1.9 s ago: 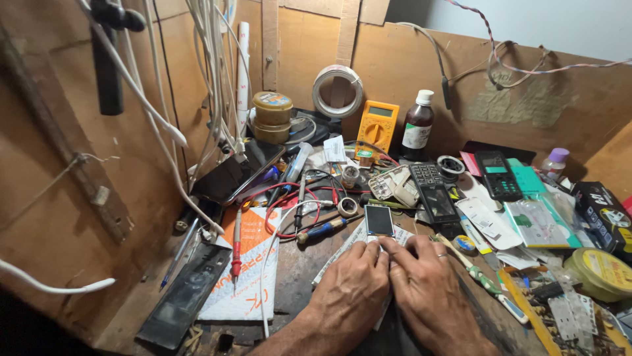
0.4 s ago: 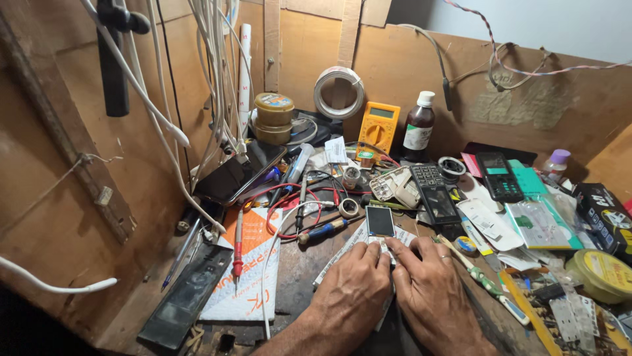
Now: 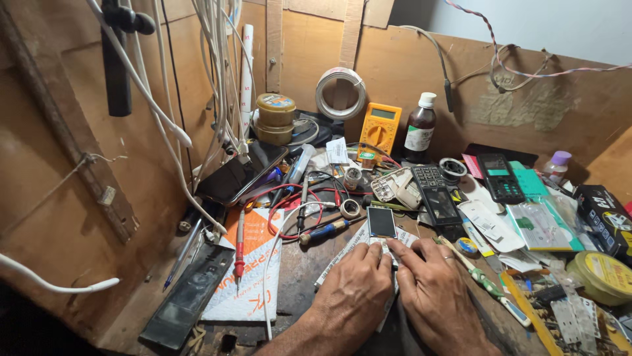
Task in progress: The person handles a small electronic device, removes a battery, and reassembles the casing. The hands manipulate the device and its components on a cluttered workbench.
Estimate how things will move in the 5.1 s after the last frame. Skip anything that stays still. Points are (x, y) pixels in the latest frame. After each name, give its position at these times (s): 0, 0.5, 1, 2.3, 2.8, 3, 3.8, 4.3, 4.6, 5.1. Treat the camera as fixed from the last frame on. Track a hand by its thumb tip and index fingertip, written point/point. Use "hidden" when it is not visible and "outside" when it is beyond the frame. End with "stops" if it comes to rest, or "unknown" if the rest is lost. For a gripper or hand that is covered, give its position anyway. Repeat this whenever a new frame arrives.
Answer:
left hand: (379, 285)/(380, 261) (381, 284)/(381, 263) (380, 284)/(381, 264) (378, 284)/(380, 262) (378, 286)/(379, 263) (378, 286)/(380, 263) (376, 284)/(378, 261) (378, 286)/(379, 266) (378, 284)/(382, 261) (361, 256)/(358, 231)
right hand: (406, 269)/(395, 243) (400, 266)/(392, 236) (400, 267)/(387, 240) (412, 264)/(400, 241) (403, 269)/(390, 239) (402, 269)/(391, 238) (407, 263)/(390, 242) (400, 261)/(399, 234) (426, 253)/(418, 233) (424, 259)/(420, 239)

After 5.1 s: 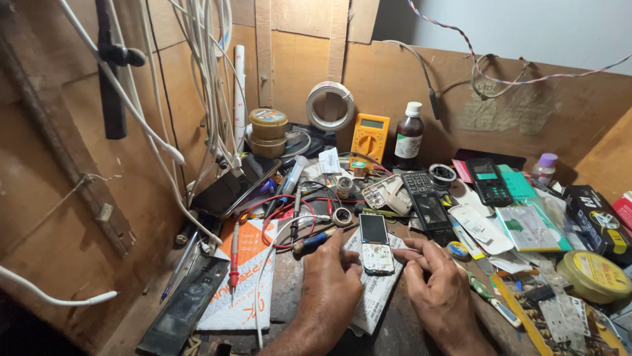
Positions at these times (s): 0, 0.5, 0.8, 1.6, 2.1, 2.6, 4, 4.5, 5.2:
left hand: (352, 262)/(348, 238) (360, 271)/(354, 234) (358, 277)/(357, 248) (368, 298)/(377, 258) (372, 300)/(377, 257) (378, 298)/(375, 258) (348, 295)/(333, 237) (364, 301)/(360, 242) (380, 299)/(372, 266)
right hand: (413, 263)/(409, 244) (411, 262)/(405, 245) (416, 262)/(411, 245) (416, 273)/(404, 261) (415, 275)/(402, 260) (415, 275)/(402, 261) (413, 269)/(403, 261) (413, 271)/(403, 262) (413, 288)/(385, 260)

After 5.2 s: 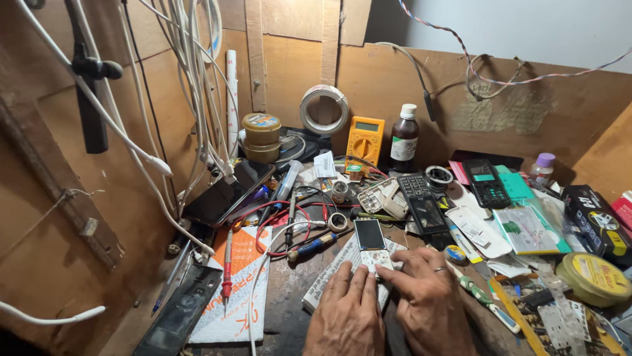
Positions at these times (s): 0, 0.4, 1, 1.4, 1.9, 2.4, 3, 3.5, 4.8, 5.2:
phone circuit board with screen: (372, 248) (373, 248) (374, 249) (373, 249) (373, 249) (375, 247) (375, 250) (376, 243) (380, 236) (388, 232)
left hand: (376, 306)/(367, 272) (370, 311)/(365, 273) (382, 304)/(369, 265) (384, 305)/(369, 263) (381, 311)/(371, 264) (380, 310)/(370, 262) (363, 282)/(350, 245) (388, 265)/(348, 237) (376, 252)/(371, 249) (381, 249)/(363, 231)
right hand: (409, 295)/(380, 267) (410, 289)/(384, 266) (406, 280)/(393, 258) (396, 287)/(387, 255) (394, 288)/(387, 255) (392, 288)/(387, 257) (413, 271)/(406, 245) (420, 268)/(416, 243) (416, 260)/(412, 249) (413, 230)/(389, 235)

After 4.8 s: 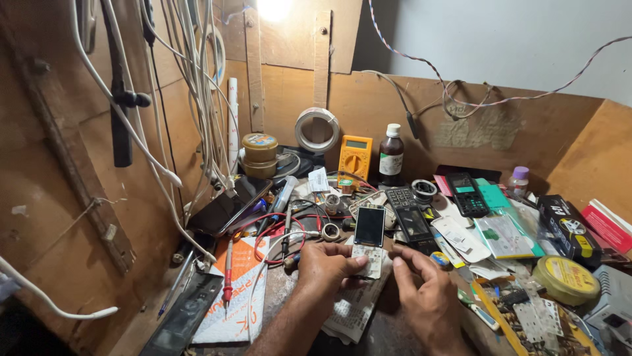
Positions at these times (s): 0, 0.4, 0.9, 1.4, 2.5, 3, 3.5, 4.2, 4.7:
phone circuit board with screen: (368, 242) (375, 238) (382, 238) (387, 238) (392, 235) (420, 225) (460, 229) (455, 224) (417, 219)
black phone front casing with keypad: (408, 214) (408, 214) (408, 214) (408, 214) (408, 214) (408, 214) (420, 220) (394, 177) (365, 234)
left hand: (364, 257)/(360, 254) (369, 254)/(353, 238) (378, 254)/(372, 247) (377, 256)/(371, 256) (378, 257)/(378, 262) (378, 235)/(381, 248) (408, 245)/(439, 214) (398, 173)/(399, 159) (340, 212)/(363, 207)
right hand: (400, 263)/(398, 254) (396, 236)/(376, 241) (392, 244)/(386, 243) (399, 243)/(392, 244) (407, 232)/(378, 237) (437, 227)/(417, 215) (474, 230)/(467, 222) (466, 227)/(462, 216) (416, 234)/(416, 222)

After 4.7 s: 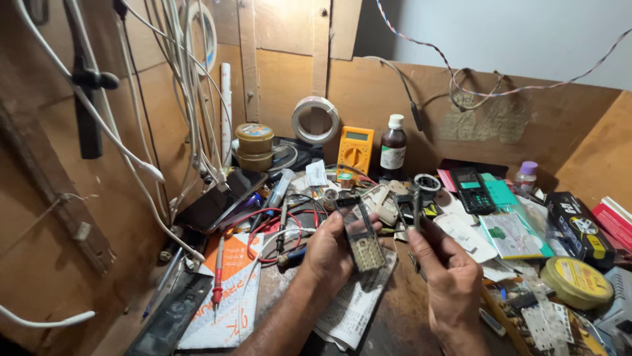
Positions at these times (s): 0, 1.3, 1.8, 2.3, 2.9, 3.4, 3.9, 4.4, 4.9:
phone circuit board with screen: (417, 220) (366, 238) (364, 239) (362, 238) (362, 239) (370, 243) (373, 242) (366, 241) (361, 238)
black phone front casing with keypad: (360, 235) (347, 249) (343, 247) (342, 245) (341, 244) (342, 250) (342, 250) (337, 251) (335, 247)
left hand: (334, 211)/(359, 205) (343, 228)/(344, 209) (337, 222)/(346, 208) (337, 220)/(346, 207) (335, 218)/(348, 208) (334, 219)/(349, 209) (333, 219)/(346, 210) (333, 219)/(347, 207) (335, 219)/(348, 206)
right hand: (415, 236)/(415, 222) (363, 256)/(382, 231) (357, 256)/(378, 232) (357, 254)/(377, 232) (356, 257)/(374, 231) (367, 264)/(385, 234) (370, 260)/(385, 230) (364, 260)/(379, 233) (359, 255)/(375, 232)

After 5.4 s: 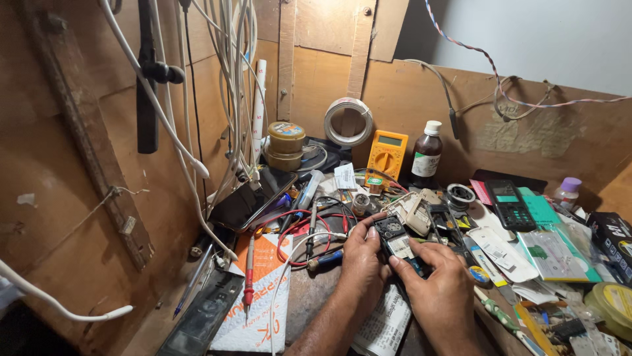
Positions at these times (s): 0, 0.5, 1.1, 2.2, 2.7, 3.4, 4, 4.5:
left hand: (372, 226)/(386, 214) (375, 224)/(386, 216) (389, 232)/(385, 216) (374, 216)/(374, 208) (386, 229)/(373, 210) stops
right hand: (396, 261)/(413, 242) (392, 263)/(410, 245) (429, 254)/(426, 245) (420, 274)/(406, 269) (421, 274)/(410, 269) (422, 273)/(409, 277) stops

